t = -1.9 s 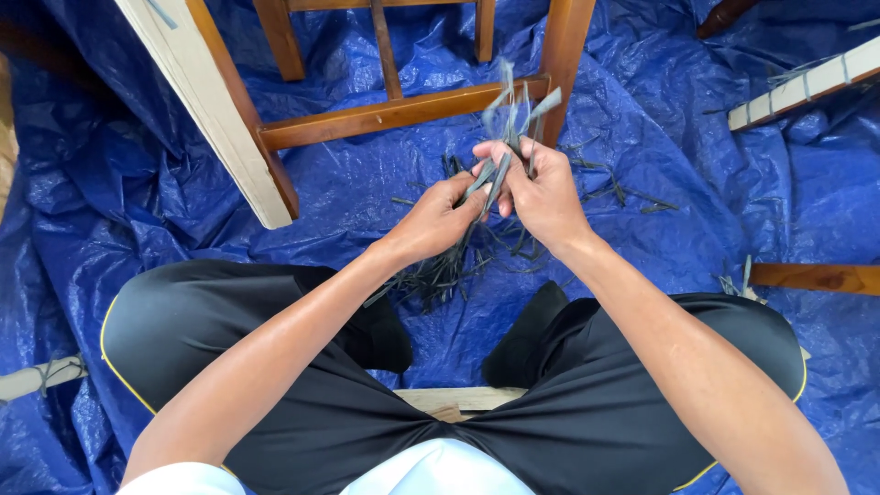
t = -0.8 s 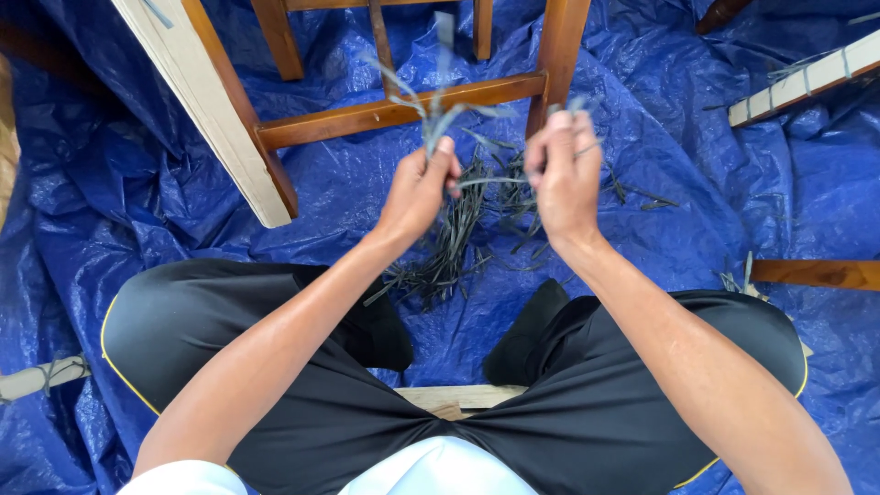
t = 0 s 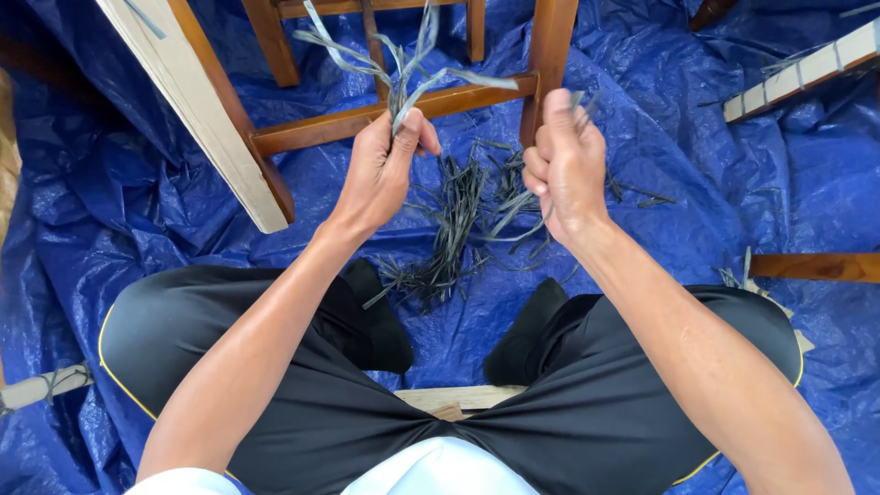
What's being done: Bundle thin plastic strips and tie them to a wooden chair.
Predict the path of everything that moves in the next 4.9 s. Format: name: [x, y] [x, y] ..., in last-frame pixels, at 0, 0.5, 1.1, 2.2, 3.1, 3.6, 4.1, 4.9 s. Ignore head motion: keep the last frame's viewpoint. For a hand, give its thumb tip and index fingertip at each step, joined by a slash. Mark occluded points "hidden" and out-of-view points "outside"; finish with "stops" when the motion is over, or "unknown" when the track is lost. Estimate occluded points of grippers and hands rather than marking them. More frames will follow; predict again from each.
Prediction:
bundle of grey plastic strips: [561, 144] [530, 155] [576, 132] [605, 115] [529, 152] [548, 147] [605, 134] [515, 152]
small bunch of grey plastic strips: [399, 107] [486, 206] [469, 215] [421, 172] [451, 155] [471, 182] [426, 154] [451, 162]
left hand: [417, 112]/[430, 149] [473, 226]/[479, 222] [458, 229]/[454, 232] [423, 181]/[424, 196] [453, 170]/[459, 199] [478, 198]/[469, 219] [436, 160]/[448, 194] [467, 178]/[486, 203]
right hand: [572, 91]/[562, 134] [521, 118]/[473, 126] [598, 75]/[551, 71] [605, 59]/[591, 103] [508, 120]/[474, 141] [533, 106]/[513, 126] [630, 84]/[596, 126] [492, 136]/[482, 156]

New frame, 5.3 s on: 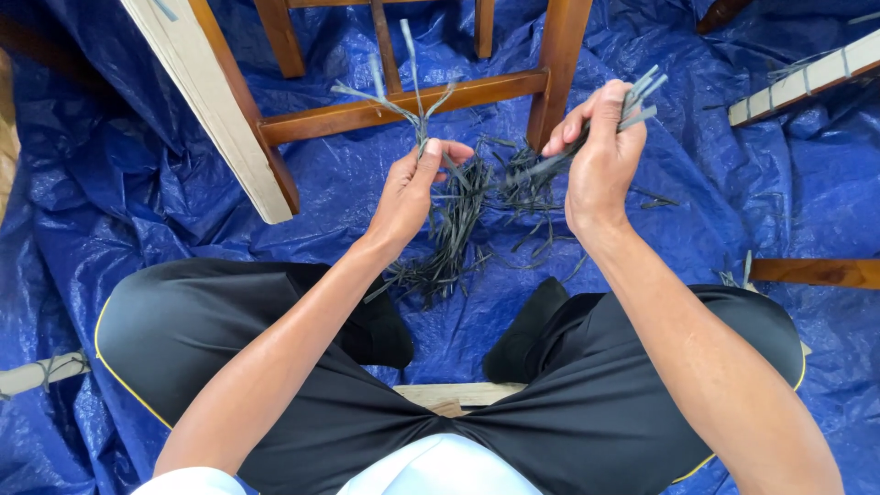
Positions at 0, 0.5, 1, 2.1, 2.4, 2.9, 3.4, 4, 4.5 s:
bundle of grey plastic strips: [594, 133] [480, 186] [510, 166] [535, 145] [513, 163] [529, 146] [559, 149] [656, 134] [652, 138]
small bunch of grey plastic strips: [421, 135] [421, 131] [473, 172] [443, 149] [467, 166] [491, 178] hidden hidden hidden
left hand: [433, 141]/[467, 158] [435, 140]/[453, 117] [476, 183]/[485, 141] [448, 160]/[463, 193] [476, 183]/[480, 215] [483, 192]/[484, 234] [496, 210]/[486, 247] [503, 243]/[506, 228] [522, 204]/[526, 196]
right hand: [618, 81]/[586, 121] [461, 183]/[457, 210] [488, 145]/[482, 174] [515, 124]/[503, 144] [485, 144]/[473, 162] [517, 130]/[491, 150] [587, 93]/[555, 120] [625, 113]/[633, 149] [622, 111]/[632, 153]

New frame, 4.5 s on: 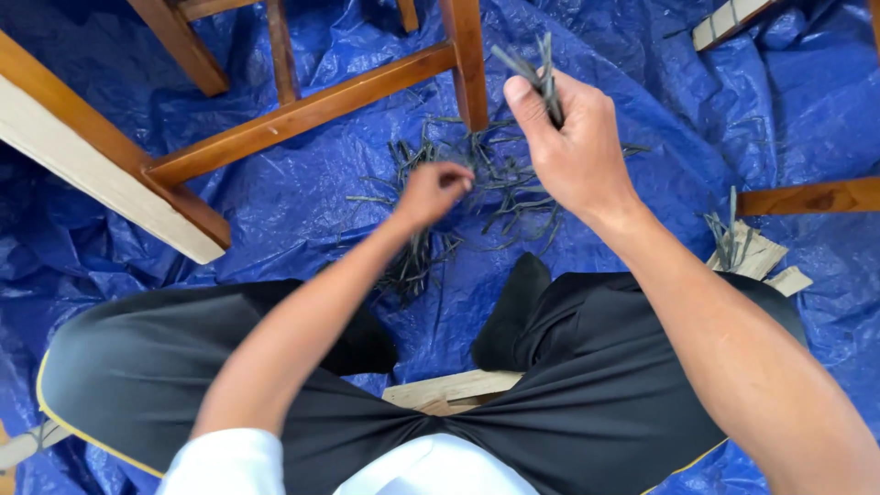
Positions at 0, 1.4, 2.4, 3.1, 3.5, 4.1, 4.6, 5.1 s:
bundle of grey plastic strips: [553, 107] [559, 131] [574, 134] [602, 113] [540, 146] [553, 146] [549, 143] [505, 155]
large pile of dark plastic strips: [413, 227] [411, 211] [349, 234] [358, 247] stops
left hand: [467, 185]/[470, 175] [442, 243]/[433, 229] [378, 262]/[368, 249] [453, 269]/[456, 259] [479, 228]/[482, 221] [480, 150]/[481, 151] [504, 233]/[502, 217] [446, 190]/[455, 181]
right hand: [510, 84]/[538, 127] [546, 65]/[520, 75] [559, 86]/[553, 129] [579, 87]/[567, 124] [532, 141]/[526, 147] [522, 129]/[529, 151] [521, 135]/[548, 154] [493, 156]/[488, 155]

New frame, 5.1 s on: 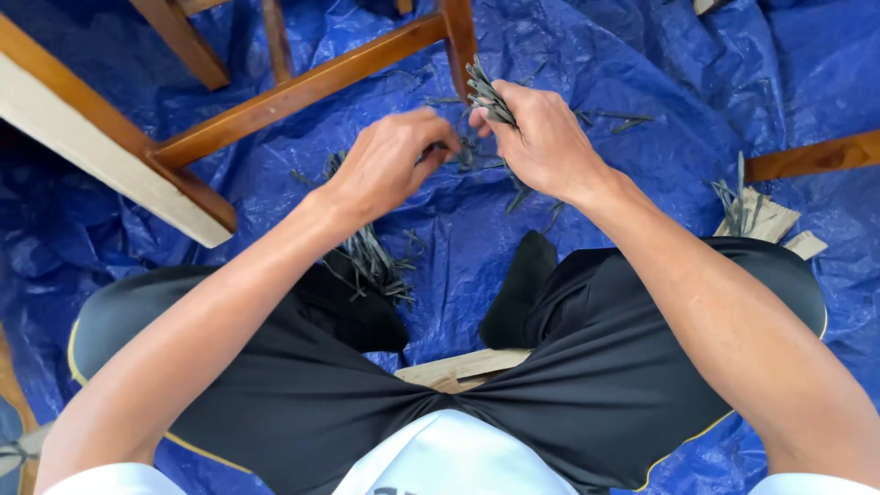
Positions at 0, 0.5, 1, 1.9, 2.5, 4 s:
bundle of grey plastic strips: [498, 113] [513, 107] [555, 116] [645, 85] [506, 121] [377, 187]
single grey plastic strip: [447, 148] [443, 66] hidden hidden hidden hidden
left hand: [442, 154]/[449, 143] [469, 96]/[447, 47] [559, 194]/[557, 194] [526, 250]/[517, 209] [450, 195]/[457, 188] [400, 182]/[397, 198]
right hand: [485, 114]/[481, 114] [487, 70]/[488, 119] [523, 40]/[559, 100] [617, 33]/[637, 102] [489, 120]/[487, 136] [538, 131]/[546, 128]

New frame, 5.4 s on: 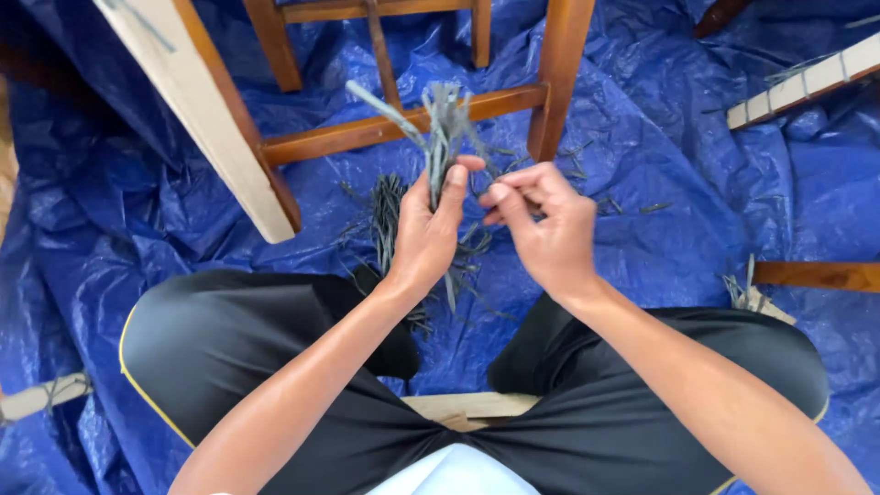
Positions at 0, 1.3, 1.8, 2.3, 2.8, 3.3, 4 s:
bundle of grey plastic strips: [437, 172] [413, 163] [425, 157] [443, 152] [474, 173] [432, 163] [426, 157]
single grey plastic strip: hidden hidden [617, 102] [541, 140] [505, 165] hidden hidden
left hand: [461, 170]/[478, 170] [429, 153]/[443, 191] [448, 152]/[454, 183] [490, 176]/[477, 162] [499, 190]/[503, 183] [453, 161]/[461, 200] [447, 157]/[454, 196]
right hand: [498, 187]/[503, 188] [567, 146]/[571, 139] [620, 92]/[620, 78] [548, 144]/[539, 135] [509, 172]/[497, 137] [506, 167]/[509, 163] [492, 211]/[494, 205]

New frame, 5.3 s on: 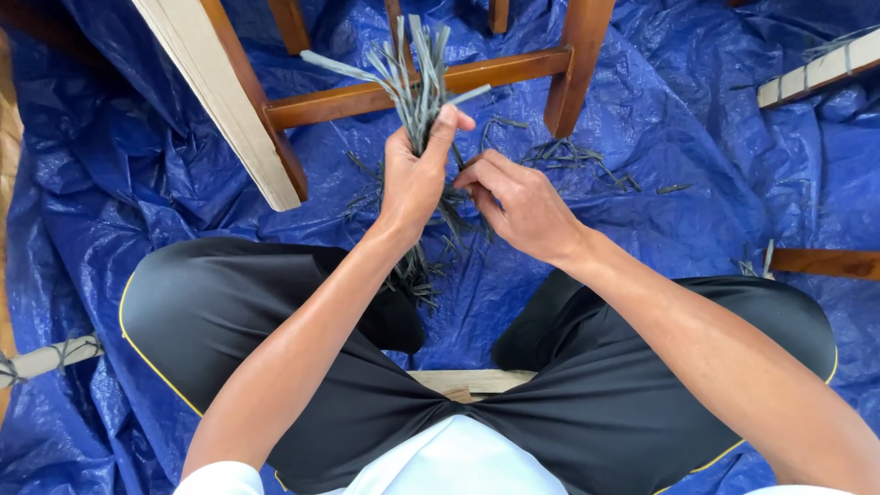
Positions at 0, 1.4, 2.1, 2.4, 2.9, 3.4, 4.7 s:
bundle of grey plastic strips: [422, 127] [405, 116] [418, 127] [438, 129] [413, 122] stops
single grey plastic strip: hidden hidden [508, 88] [474, 162] [459, 177] [459, 177] hidden
left hand: [449, 110]/[470, 132] [424, 103]/[438, 141] [439, 103]/[463, 134] [463, 117]/[484, 133] [436, 100]/[450, 136] [429, 104]/[445, 144] [426, 99]/[440, 141]
right hand: [474, 190]/[463, 183] [494, 191]/[493, 178] [529, 121]/[525, 117] [491, 168]/[486, 162] [478, 201]/[478, 197] [475, 204]/[480, 200] [549, 193]/[539, 174]

